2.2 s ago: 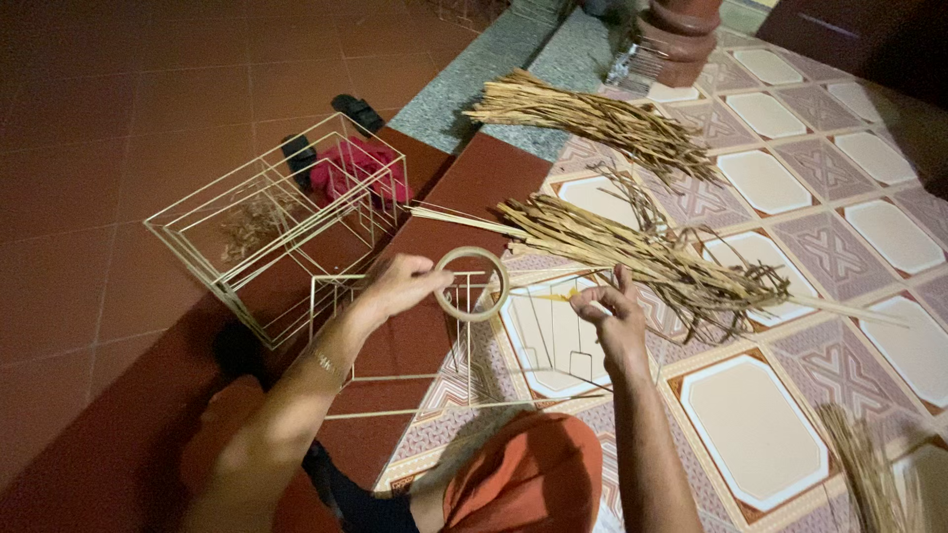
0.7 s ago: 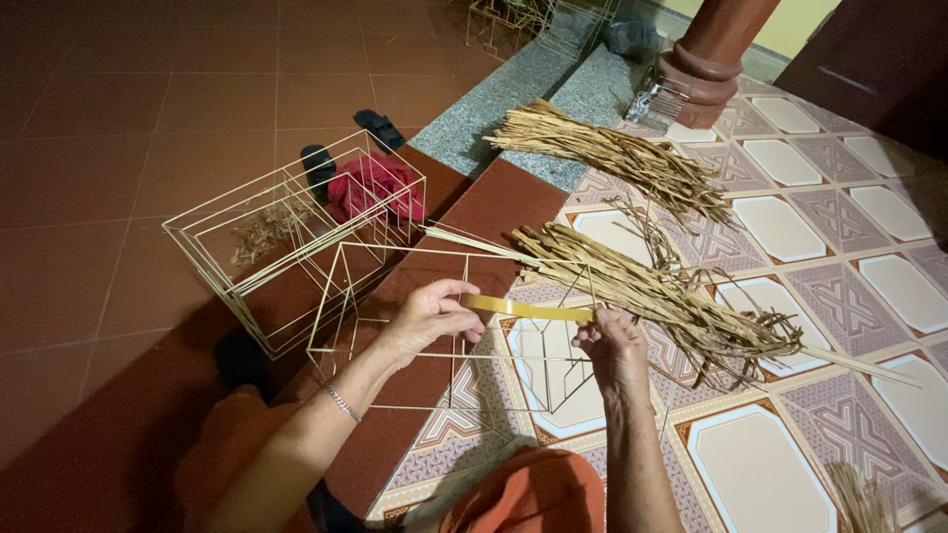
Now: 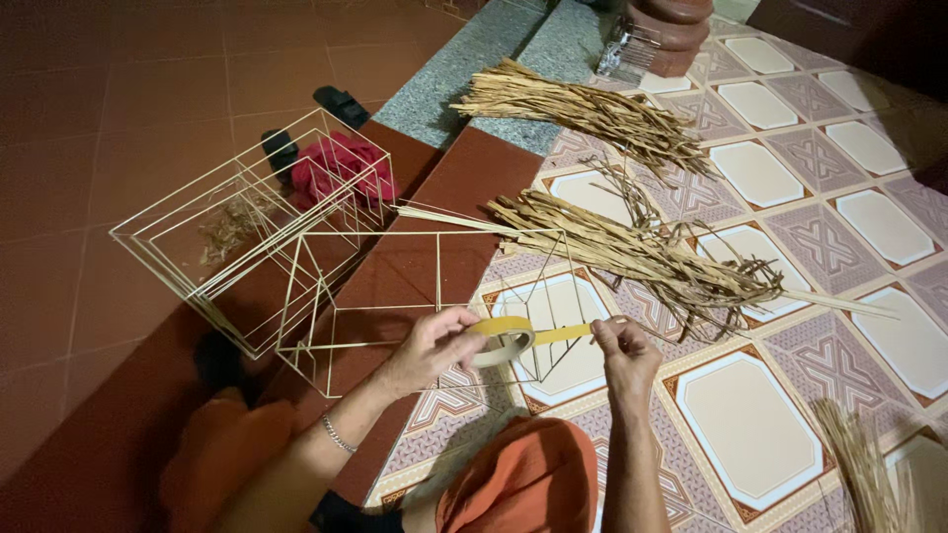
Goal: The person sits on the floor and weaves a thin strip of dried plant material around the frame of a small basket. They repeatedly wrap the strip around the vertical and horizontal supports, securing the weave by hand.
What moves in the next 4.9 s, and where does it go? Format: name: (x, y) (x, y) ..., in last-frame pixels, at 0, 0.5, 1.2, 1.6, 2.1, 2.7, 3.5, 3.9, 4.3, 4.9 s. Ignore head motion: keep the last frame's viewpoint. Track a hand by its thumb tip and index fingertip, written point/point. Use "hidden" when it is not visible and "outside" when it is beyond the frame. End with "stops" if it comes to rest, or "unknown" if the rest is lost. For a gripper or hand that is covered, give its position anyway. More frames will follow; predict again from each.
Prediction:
roll of yellow double-sided tape: (499, 339) (493, 339) (403, 353) (321, 361) (271, 374) (312, 337) (476, 349) (473, 338) (484, 337) (470, 337)
rectangular wire basket frame: (437, 314) (438, 313) (452, 316) (465, 307) (462, 304) (454, 307) (601, 328) (595, 339) (601, 339) (593, 330)
left hand: (481, 339)/(486, 338) (471, 332)/(479, 330) (389, 335)/(390, 347) (301, 345)/(304, 354) (310, 352)/(259, 369) (301, 340)/(288, 331) (466, 348)/(464, 342) (460, 339)/(455, 334) stops
right hand: (598, 323)/(598, 331) (593, 326)/(591, 320) (602, 332)/(608, 333) (613, 324)/(613, 332) (614, 320)/(614, 330) (616, 322)/(623, 321) (767, 400)/(770, 398) (749, 388)/(750, 385) (640, 365)/(643, 352) (736, 391)/(749, 388)

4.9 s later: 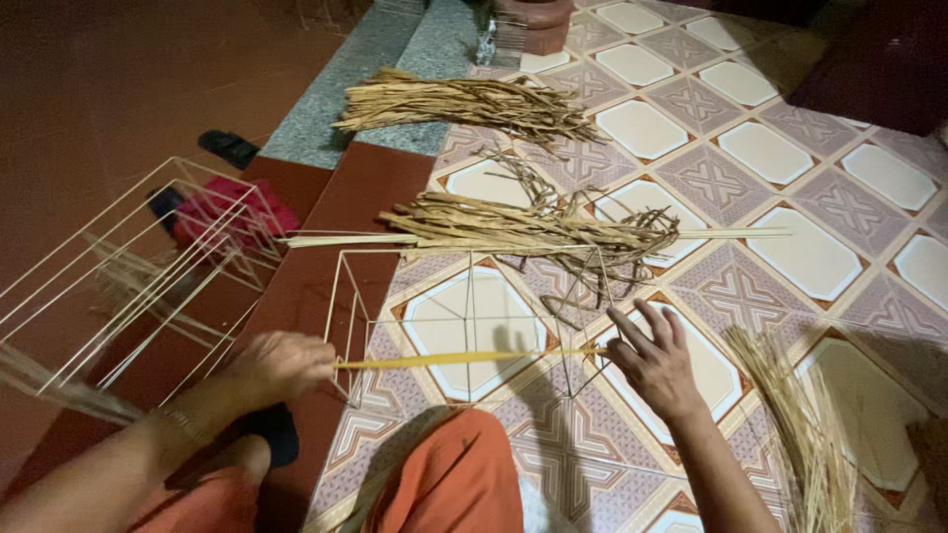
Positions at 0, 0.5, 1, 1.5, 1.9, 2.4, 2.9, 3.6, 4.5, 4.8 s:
roll of yellow double-sided tape: (342, 364) (355, 352) (368, 328) (362, 342) (349, 353) (349, 363) (344, 366) (350, 369) stops
left hand: (335, 365)/(326, 367) (339, 357)/(342, 349) (341, 331)/(340, 332) (328, 346)/(334, 344) (326, 359)/(330, 353) (327, 361)/(331, 356) (328, 366)/(329, 363) (335, 373)/(334, 366) (332, 376)/(326, 372) (330, 377)/(340, 362)
right hand: (606, 352)/(615, 346) (640, 344)/(645, 332) (634, 318)/(620, 326) (636, 311)/(613, 320) (517, 349)/(519, 329) (505, 357)/(502, 353) (479, 359)/(484, 328) (443, 358)/(465, 332) (434, 360)/(437, 363) (441, 363)/(436, 365)

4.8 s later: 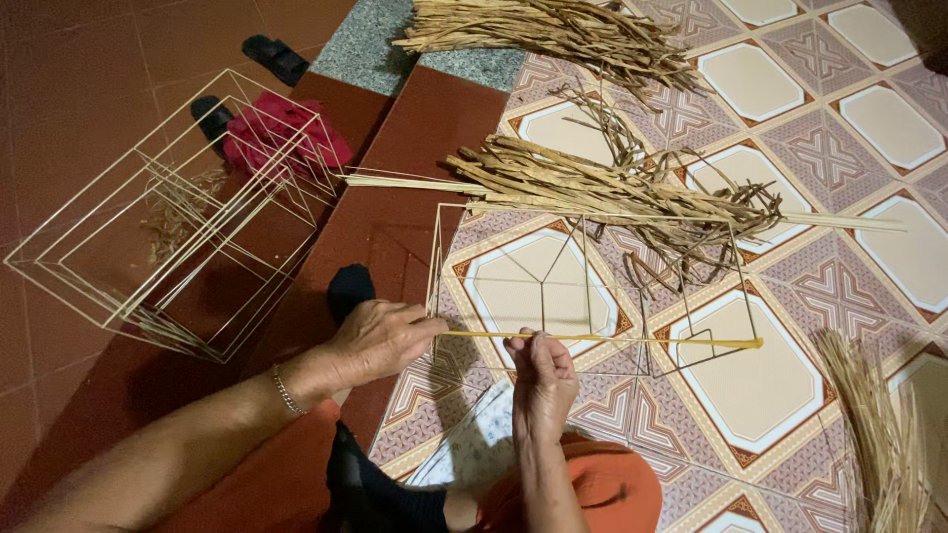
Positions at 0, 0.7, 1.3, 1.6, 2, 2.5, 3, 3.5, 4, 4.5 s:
roll of yellow double-sided tape: (453, 333) (433, 335) (424, 334) (423, 331) (446, 337) (479, 348) (418, 335) (419, 347) (414, 347) (411, 350)
rectangular wire basket frame: (590, 293) (578, 295) (570, 301) (577, 296) (600, 296) (613, 289) (622, 295) (596, 300) (581, 292) (586, 297)
left hand: (427, 338)/(438, 325) (420, 340)/(421, 333) (405, 338)/(409, 329) (409, 336)/(405, 337) (435, 336)/(430, 335) (470, 352)/(471, 330) (489, 411)/(505, 406) (396, 505)/(409, 479) (389, 505)/(401, 477) (398, 518)/(407, 487)
right hand: (543, 341)/(536, 341) (588, 334)/(573, 346) (724, 358)/(705, 339) (728, 362)/(706, 342) (667, 342)/(643, 330) (550, 339)/(523, 336) (514, 348)/(502, 339) (513, 350)/(498, 342) stops

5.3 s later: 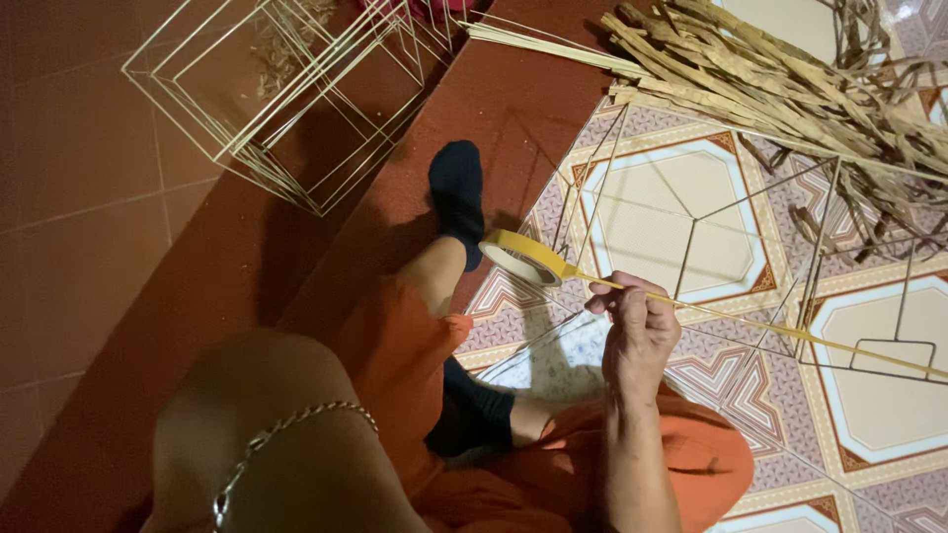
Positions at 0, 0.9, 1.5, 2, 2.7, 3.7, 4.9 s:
roll of yellow double-sided tape: (523, 258) (518, 264) (525, 247) (543, 255) (538, 269) (901, 190) (572, 94)
rectangular wire basket frame: (763, 252) (779, 274) (804, 256) (817, 263) (798, 245) (790, 141) (803, 194)
left hand: (471, 457)/(486, 425) (495, 391)/(504, 357) (534, 323)/(541, 285) (560, 250)/(557, 243) (567, 244)/(557, 233) (919, 110)/outside (632, 62)/(593, 60)
right hand: (638, 291)/(620, 277) (628, 303)/(611, 289) (635, 278)/(618, 265) (644, 274)/(628, 262) (568, 252)/(598, 242) outside outside

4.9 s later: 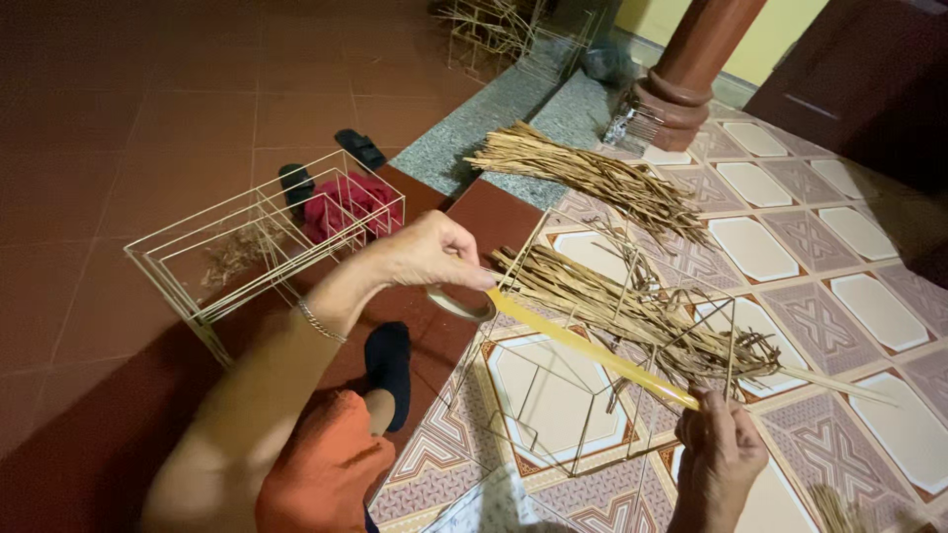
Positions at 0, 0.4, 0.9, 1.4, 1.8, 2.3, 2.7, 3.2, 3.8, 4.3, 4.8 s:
roll of yellow double-sided tape: (462, 298) (448, 295) (460, 276) (517, 323) (442, 303) (490, 331) (496, 337) (510, 345) (496, 338) (529, 337) (539, 342)
rectangular wire basket frame: (600, 352) (603, 351) (604, 351) (600, 338) stops
left hand: (491, 282)/(472, 281) (492, 301)/(452, 281) (485, 294)/(452, 286) (503, 326)/(494, 313) (511, 337)/(522, 328) (521, 340)/(515, 336) stops
right hand: (714, 395)/(700, 399) (716, 395)/(699, 399) (719, 398)/(702, 397) (729, 398)/(727, 400) (723, 365)/(702, 379) (699, 353)/(685, 350) (628, 345)/(644, 328) (633, 347)/(629, 354) (693, 354)/(697, 335) (710, 356)/(709, 340) (586, 361)/(571, 342)

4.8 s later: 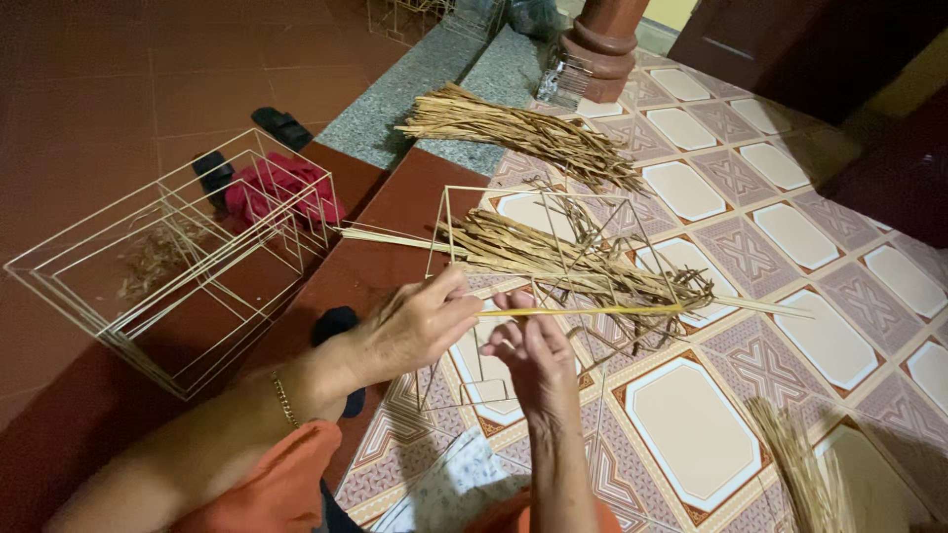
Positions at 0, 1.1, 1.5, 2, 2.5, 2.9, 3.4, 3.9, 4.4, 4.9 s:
roll of yellow double-sided tape: (486, 314) (482, 319) (433, 333) (401, 373) (474, 315) (596, 341) (526, 396) (435, 369) (349, 346) (335, 338)
rectangular wire basket frame: (544, 299) (535, 298) (535, 297) (533, 299) (585, 295) (538, 330) (500, 339) (509, 357) (526, 338) (529, 335)
left hand: (468, 316)/(467, 311) (478, 327)/(489, 288) (430, 351)/(450, 275) (403, 336)/(405, 358) (433, 296)/(443, 334) (564, 336)/(574, 341) (534, 375)/(530, 382) (438, 346)/(430, 363) (370, 332)/(356, 334) (372, 330)/(337, 323)
right hand: (535, 326)/(519, 309) (509, 332)/(505, 319) (467, 321)/(473, 319) (455, 322)/(473, 329) (562, 238)/(567, 248) (707, 321)/(702, 337) (646, 400)/(643, 406) (654, 407)/(650, 410) (659, 399)/(651, 411) (660, 396)/(650, 410)

